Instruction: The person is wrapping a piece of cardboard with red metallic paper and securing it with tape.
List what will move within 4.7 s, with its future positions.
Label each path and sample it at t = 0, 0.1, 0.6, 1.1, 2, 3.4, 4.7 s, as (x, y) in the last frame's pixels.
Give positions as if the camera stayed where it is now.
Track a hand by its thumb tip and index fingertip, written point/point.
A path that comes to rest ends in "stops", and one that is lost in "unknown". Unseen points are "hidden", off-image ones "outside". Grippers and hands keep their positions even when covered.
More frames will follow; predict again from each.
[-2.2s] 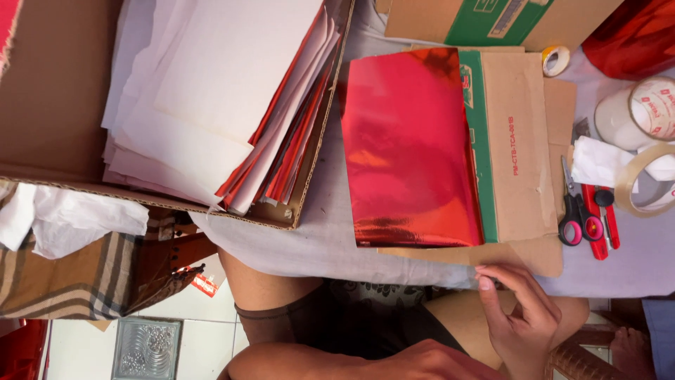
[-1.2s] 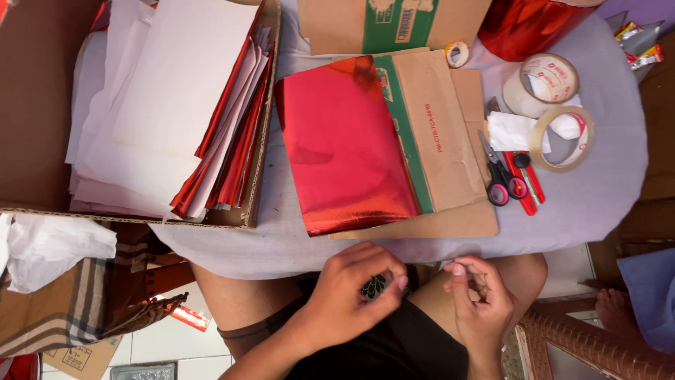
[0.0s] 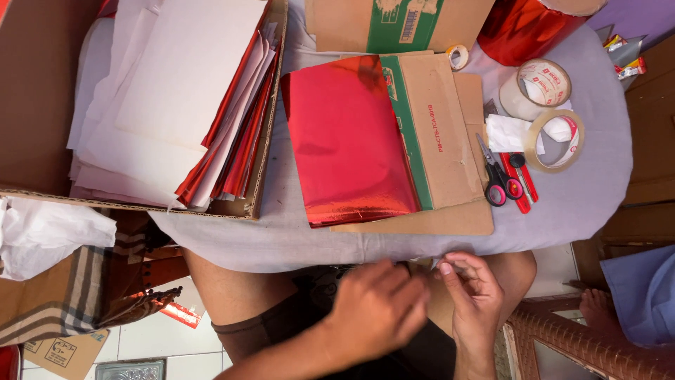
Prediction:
cardboard piece wrapped in red metallic paper: (380, 138) (380, 138) (380, 138) (380, 138) (380, 138) (396, 149) (408, 147)
small strip of clear tape: (436, 262) (436, 261) (427, 263) (430, 263) (405, 283) (431, 238) (424, 253)
left hand: (420, 300)/(417, 292) (431, 319)/(424, 315) (419, 269)/(421, 262) (425, 263)/(431, 266) (397, 293)/(391, 265) (328, 219)/(308, 173) (330, 196)/(304, 153)
right hand: (444, 271)/(451, 256) (444, 271)/(453, 254) (437, 269)/(445, 253) (441, 269)/(448, 254) (414, 294)/(427, 263) (432, 252)/(451, 225) (432, 255)/(446, 234)

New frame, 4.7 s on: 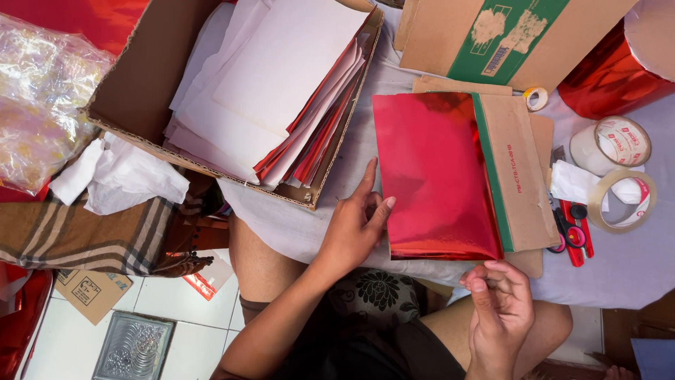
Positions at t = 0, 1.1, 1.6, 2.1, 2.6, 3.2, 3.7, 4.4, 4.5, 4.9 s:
cardboard piece wrapped in red metallic paper: (464, 175) (455, 176) (462, 180) (461, 180) (461, 176) (461, 171) (460, 154) (461, 182) (454, 205) (441, 151)
small strip of clear tape: (465, 279) (500, 273) (519, 251) (535, 257) (430, 242) (431, 222) hidden hidden hidden hidden
left hand: (392, 203)/(373, 159) (392, 202)/(389, 197) (394, 206)/(394, 196) (393, 201)/(388, 201) (391, 198)/(388, 195) (404, 235)/(390, 179) (403, 232)/(393, 184) (326, 185)/(359, 177) (356, 205)/(375, 198) (386, 213)/(390, 199)
right hand: (474, 283)/(492, 265) (511, 279)/(552, 265) (485, 276)/(558, 268) (486, 277)/(559, 271) (406, 266)/(446, 278) (420, 270)/(464, 233) (496, 271)/(584, 266) (528, 272)/(672, 271) (538, 273)/outside (536, 263)/(665, 284)

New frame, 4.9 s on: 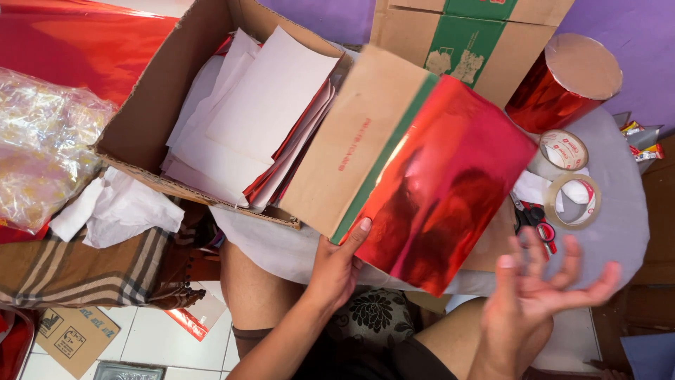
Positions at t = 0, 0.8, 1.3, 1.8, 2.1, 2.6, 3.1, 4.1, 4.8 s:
cardboard piece wrapped in red metallic paper: (411, 171) (393, 232) (420, 261) (393, 283) (380, 298) (404, 338) (410, 354) (417, 346) (434, 348)
small strip of clear tape: hidden (502, 219) (494, 235) (487, 251) (479, 252) hidden hidden (489, 263) (452, 287)
left hand: (366, 227)/(370, 216) (369, 196)/(350, 155) (373, 218)/(376, 208) (423, 265)/(413, 235) (406, 265)/(398, 260) (412, 295)/(411, 281) (432, 307)/(447, 299) (436, 302)/(435, 312) (436, 302)/(437, 312)
right hand: (505, 263)/(607, 266) (479, 278)/(555, 240) (502, 278)/(586, 269) (450, 288)/(538, 266) (439, 289)/(518, 271) (457, 311)/(514, 294) (478, 329)/(542, 306) (462, 306)/(521, 265) (464, 312)/(467, 262)

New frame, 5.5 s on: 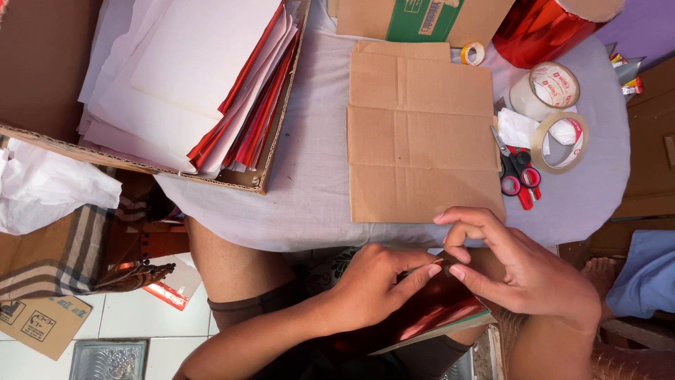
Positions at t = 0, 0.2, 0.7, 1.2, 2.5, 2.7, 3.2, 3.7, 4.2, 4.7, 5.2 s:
cardboard piece wrapped in red metallic paper: (422, 315) (422, 316) (423, 321) (426, 321) (426, 334) (426, 338) (427, 343) (424, 344) (422, 347) (409, 323) (407, 300)
small strip of clear tape: (443, 259) (443, 259) (445, 271) (450, 276) (443, 297) hidden hidden hidden hidden hidden hidden
left hand: (427, 271)/(439, 268) (428, 271)/(437, 270) (438, 287)/(439, 288) (432, 285)/(438, 286) (437, 312)/(441, 279) (435, 319)/(454, 298) (423, 319)/(452, 309) (426, 315)/(441, 313) (428, 313)/(431, 309) (414, 277)/(413, 277) (366, 227)/(363, 230)
right hand: (458, 273)/(441, 222) (455, 274)/(436, 221) (453, 283)/(434, 226) (462, 289)/(463, 256) (450, 297)/(446, 296) (447, 306)/(442, 303) (441, 311)/(438, 309) (445, 308)/(436, 278) (452, 321)/(447, 289) (445, 319)/(442, 295) (460, 291)/(470, 254)

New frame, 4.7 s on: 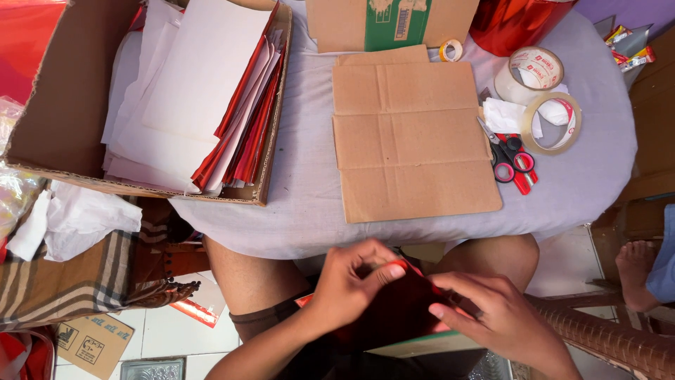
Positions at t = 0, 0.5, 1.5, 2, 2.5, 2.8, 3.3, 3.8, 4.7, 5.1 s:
cardboard piece wrapped in red metallic paper: (401, 317) (398, 294) (376, 123) (376, 131) (378, 132) (379, 132) (379, 132) (375, 134) (462, 274) (420, 313)
small strip of clear tape: hidden hidden hidden hidden hidden hidden (412, 251) (429, 204) (433, 234) (436, 250)
left hand: (398, 270)/(397, 270) (350, 227)/(347, 230) (319, 142)/(297, 116) (330, 166)/(311, 127) (380, 200)/(334, 131) (384, 231)/(356, 140) (380, 230)/(358, 147) (332, 161)/(306, 127) (387, 282)/(385, 275) (386, 297)/(382, 263)
right hand: (439, 310)/(434, 287) (452, 282)/(457, 245) (444, 200)/(436, 175) (412, 264)/(408, 254) (410, 259)/(403, 253) (413, 262)/(405, 256) (414, 272)/(412, 265) (426, 226)/(443, 202) (489, 259)/(607, 264) (428, 290)/(466, 247)

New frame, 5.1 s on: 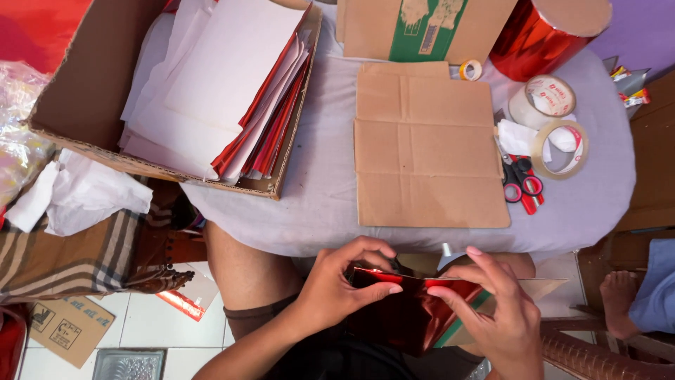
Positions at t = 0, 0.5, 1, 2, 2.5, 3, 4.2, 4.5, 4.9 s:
cardboard piece wrapped in red metallic paper: (427, 311) (399, 320) (388, 316) (392, 319) (388, 314) (385, 311) (380, 310) stops
small strip of clear tape: (446, 250) (416, 256) (406, 259) (418, 252) (411, 246) (401, 253) (423, 254) hidden hidden
left hand: (397, 294)/(394, 260) (367, 286)/(369, 272) (368, 277)/(360, 271) (404, 283)/(396, 275) (396, 271)/(391, 271) (390, 272)/(386, 270) (399, 277)/(389, 274) stops
right hand: (436, 290)/(478, 248) (424, 297)/(435, 251) (410, 302)/(420, 254) (422, 286)/(434, 247) (414, 291)/(425, 242) (413, 293)/(415, 246) (419, 284)/(434, 243) (413, 290)/(426, 241) (425, 282)/(430, 248)

